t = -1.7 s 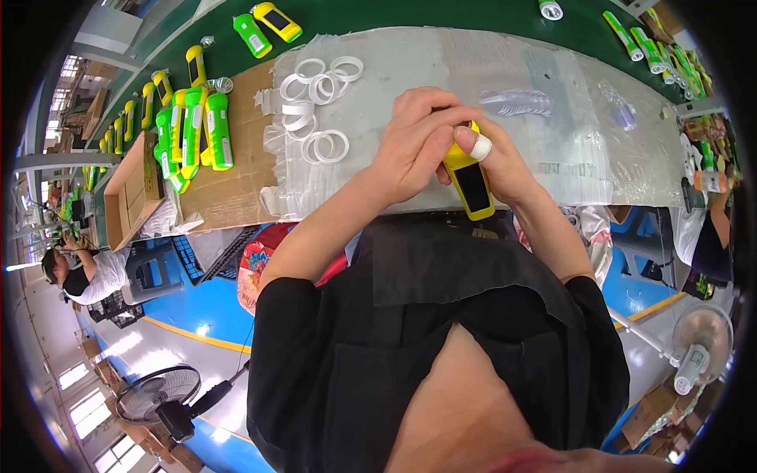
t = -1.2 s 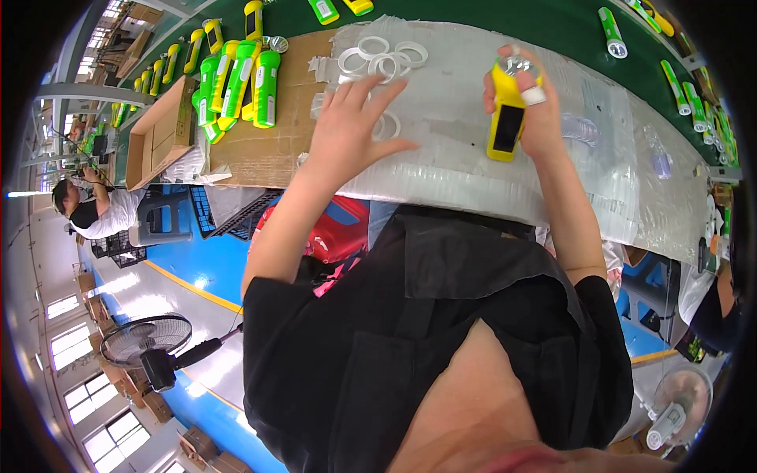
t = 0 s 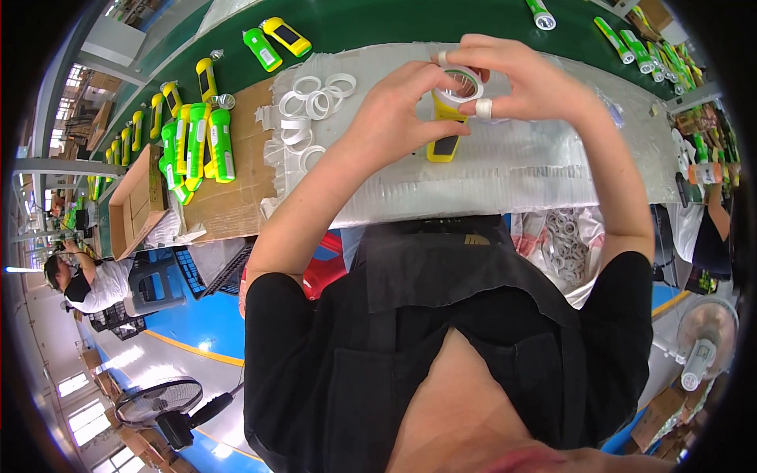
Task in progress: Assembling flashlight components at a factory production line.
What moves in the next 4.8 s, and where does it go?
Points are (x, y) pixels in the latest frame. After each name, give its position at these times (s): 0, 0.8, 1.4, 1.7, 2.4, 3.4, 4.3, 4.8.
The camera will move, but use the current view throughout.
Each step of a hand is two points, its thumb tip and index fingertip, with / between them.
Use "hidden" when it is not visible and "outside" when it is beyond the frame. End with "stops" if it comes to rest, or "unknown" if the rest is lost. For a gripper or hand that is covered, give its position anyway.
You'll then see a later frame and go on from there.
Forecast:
yellow and green flashlight: (447, 123) (448, 124) (457, 124) (465, 184) (515, 1) (548, 14) stops
yellow and green flashlight: (286, 37) (286, 37) (286, 37) (286, 37) (304, 27) (448, 174) (494, 169) (426, 176)
white plastic ring: (458, 84) (463, 80) (479, 87) (528, 145) hidden (564, 32) stops
left hand: (459, 123)/(456, 86) (472, 112)/(459, 83) (475, 121)/(470, 59) (457, 210)/(493, 144) (342, 40)/(336, 31) (436, 107)/(460, 108) (471, 126)/(482, 98) (415, 141)/(428, 116)
right hand: (469, 99)/(449, 61) (463, 103)/(469, 70) (472, 97)/(483, 71) (507, 151)/(486, 86) (511, 8)/(522, 3) (441, 131)/(418, 130) (491, 123)/(468, 116) (421, 130)/(405, 119)

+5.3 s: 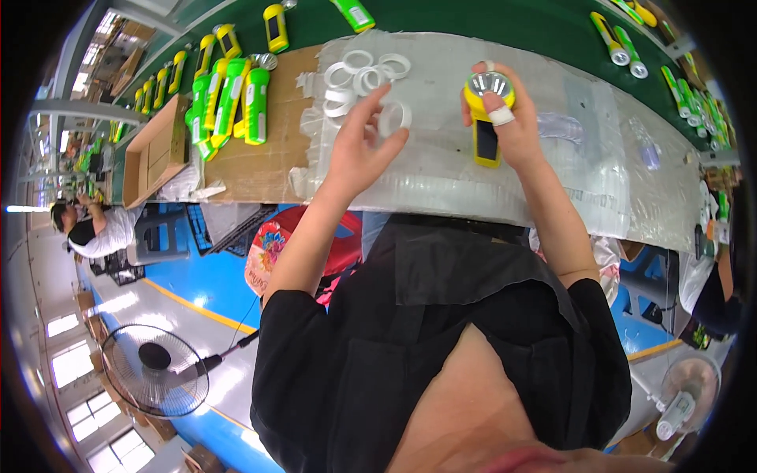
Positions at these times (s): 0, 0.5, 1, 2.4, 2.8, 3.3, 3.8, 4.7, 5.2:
yellow and green flashlight: (487, 118) (501, 124) (521, 139) (520, 146) (519, 144) (517, 145) (514, 132) (595, 31) (648, 66)
green and yellow flashlight: (354, 13) (354, 13) (354, 13) (354, 13) (354, 13) (354, 13) (354, 13) (384, 3) (511, 116)
white plastic ring: (394, 119) (488, 77) (527, 94) (538, 99) (537, 88) (540, 97) (546, 83) (622, 81) (651, 84)
left hand: (403, 132)/(387, 93) (485, 113)/(489, 86) (517, 132)/(527, 93) (535, 119)/(530, 88) (536, 122)/(530, 90) (537, 126)/(535, 95) (527, 131)/(520, 61) (420, 25)/(407, 8) (493, 144)/(509, 114)
right hand: (481, 90)/(474, 69) (486, 94)/(474, 69) (529, 114)/(527, 75) (533, 96)/(540, 67) (538, 99)/(549, 66) (539, 121)/(552, 86) (537, 84)/(541, 71) (598, 45)/(610, 48) (518, 67)/(493, 71)

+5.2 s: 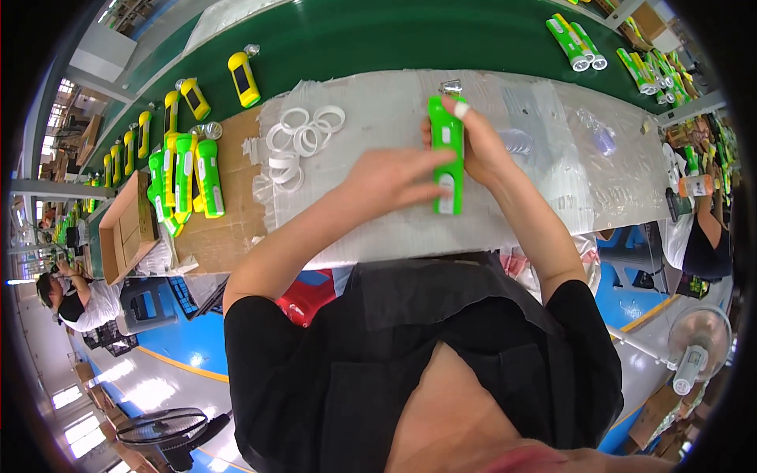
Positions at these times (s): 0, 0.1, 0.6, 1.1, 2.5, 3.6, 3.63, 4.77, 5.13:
green and yellow flashlight: (446, 154) (448, 184) (436, 223) (504, 219) (432, 159) (436, 162) (438, 164) (454, 180) (453, 185)
white plastic ring: (329, 118) (329, 118) (329, 118) (329, 118) (344, 76) (424, 118) (427, 119) (474, 134) (476, 141)
left hand: (436, 182)/(446, 148) (429, 144)/(433, 116) (420, 156)/(435, 149) (476, 148)/(471, 118) (362, 94)/(360, 62) (431, 154)/(428, 127) (432, 154)/(430, 127) (479, 164)/(466, 132) (485, 168)/(475, 128)
right hand: (448, 96)/(426, 104) (446, 138)/(421, 134) (426, 196)/(409, 176) (518, 164)/(496, 150) (423, 128)/(411, 108) (438, 124)/(429, 90) (443, 122)/(437, 85) (473, 143)/(504, 113) (478, 157)/(493, 120)

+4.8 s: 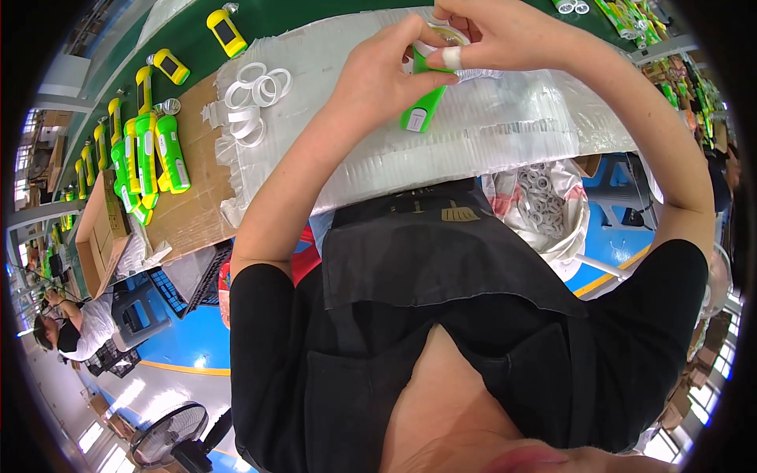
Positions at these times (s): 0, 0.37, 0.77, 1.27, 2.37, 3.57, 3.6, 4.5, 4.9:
green and yellow flashlight: (426, 90) (427, 92) (427, 91) (426, 92) (420, 84) (398, 76) (394, 64) outside outside
yellow and green flashlight: (226, 32) (226, 32) (226, 32) (226, 32) (226, 32) (226, 32) (226, 32) outside (419, 111)
white plastic ring: (440, 43) (445, 48) (443, 37) (443, 35) (425, 38) (377, 46) (375, 40) outside outside
left hand: (451, 79)/(432, 46) (458, 79)/(441, 40) (455, 72)/(434, 38) (452, 70)/(433, 36) (441, 73)/(417, 41) (423, 54)/outside (420, 47)/outside (359, 17)/outside (358, 22)/(381, 26)
right hand: (441, 52)/(470, 26) (448, 65)/(459, 31) (439, 55)/(463, 32) (430, 50)/(465, 30) (425, 81)/(434, 43) (393, 117)/(377, 96) (389, 105)/(374, 79) outside (418, 69)/(379, 77)

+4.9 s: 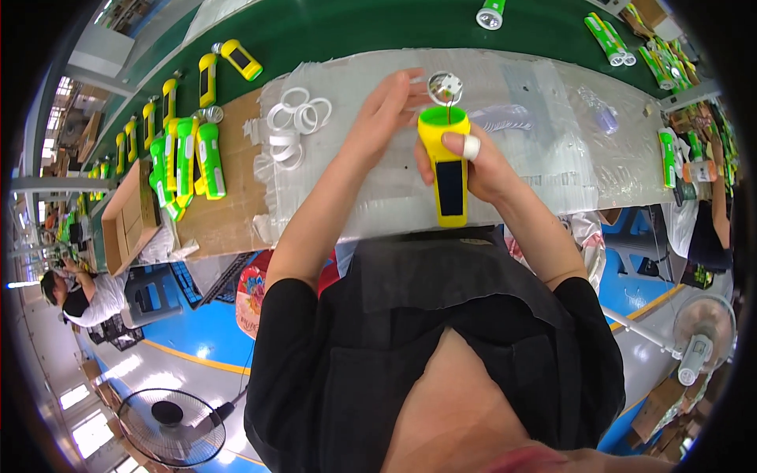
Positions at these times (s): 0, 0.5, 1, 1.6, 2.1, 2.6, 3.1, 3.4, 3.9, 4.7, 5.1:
yellow and green flashlight: (447, 166) (454, 202) (513, 188) (452, 189) (418, 136) (422, 133) (436, 139) (452, 145) (454, 154) (425, 188) outside
yellow and green flashlight: (241, 59) (241, 59) (241, 59) (241, 59) (241, 59) (241, 59) (241, 59) (241, 59) (241, 59) (241, 59) (261, 33)
white plastic ring: hidden hidden hidden (307, 118) (299, 112) (394, 87) (424, 98) (461, 104) (465, 100) (420, 178) (460, 18)
left hand: (399, 69)/(421, 71) (452, 150)/(470, 147) (474, 131)/(471, 99) (433, 149)/(456, 128) (334, 111)/(331, 71) (402, 113)/(394, 93) (423, 128)/(427, 92) (461, 134)/(455, 97) (469, 127)/(461, 94) (471, 209)/(472, 187) (317, 36)/(295, 16)
right hand: (449, 128)/(414, 127) (439, 150)/(419, 145) (524, 141)/(501, 128) (444, 146)/(426, 142) (432, 93)/(413, 79) (408, 102)/(398, 82) (434, 101)/(431, 62) (470, 112)/(454, 76) (459, 108)/(495, 82) (451, 231)/(412, 193) (478, 7)/(454, 0)

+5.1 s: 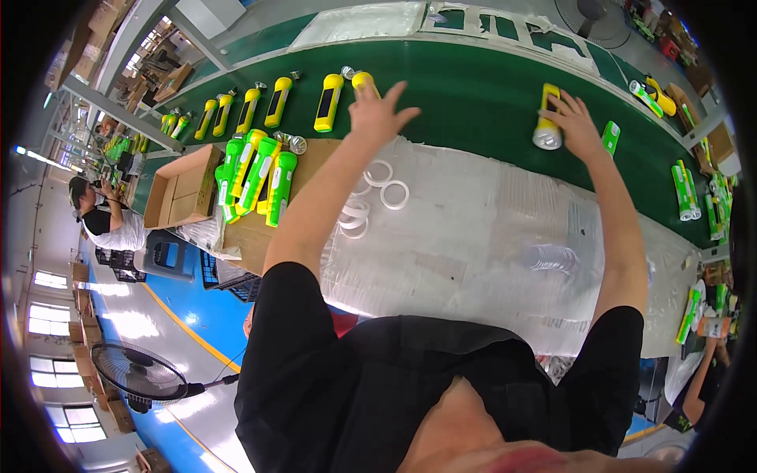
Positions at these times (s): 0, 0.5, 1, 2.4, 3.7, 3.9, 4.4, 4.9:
yellow and green flashlight: (549, 115) (591, 170) stops
yellow and green flashlight: (365, 90) (499, 174) (466, 329) (484, 328) (479, 272) (484, 284) (489, 290) (491, 292)
white plastic ring: (546, 138) (593, 186) stops
white plastic ring: (394, 194) (394, 194) (394, 194) (394, 194) (480, 224) (488, 229) (509, 239) (521, 233)
left hand: (414, 109)/(400, 79) (479, 207)/(492, 181) (480, 188)/(517, 222) (476, 280)/(504, 262) (475, 244)/(481, 225) (481, 250)/(486, 228) (503, 267)/(505, 236) (514, 261)/(511, 230)
right hand: (565, 126)/(546, 112) (514, 149)/(506, 151) (479, 290)/(454, 277) (486, 282)/(475, 261) (485, 229)/(481, 198) (500, 232)/(508, 183) (519, 252)/(512, 217) (506, 242)/(546, 226)

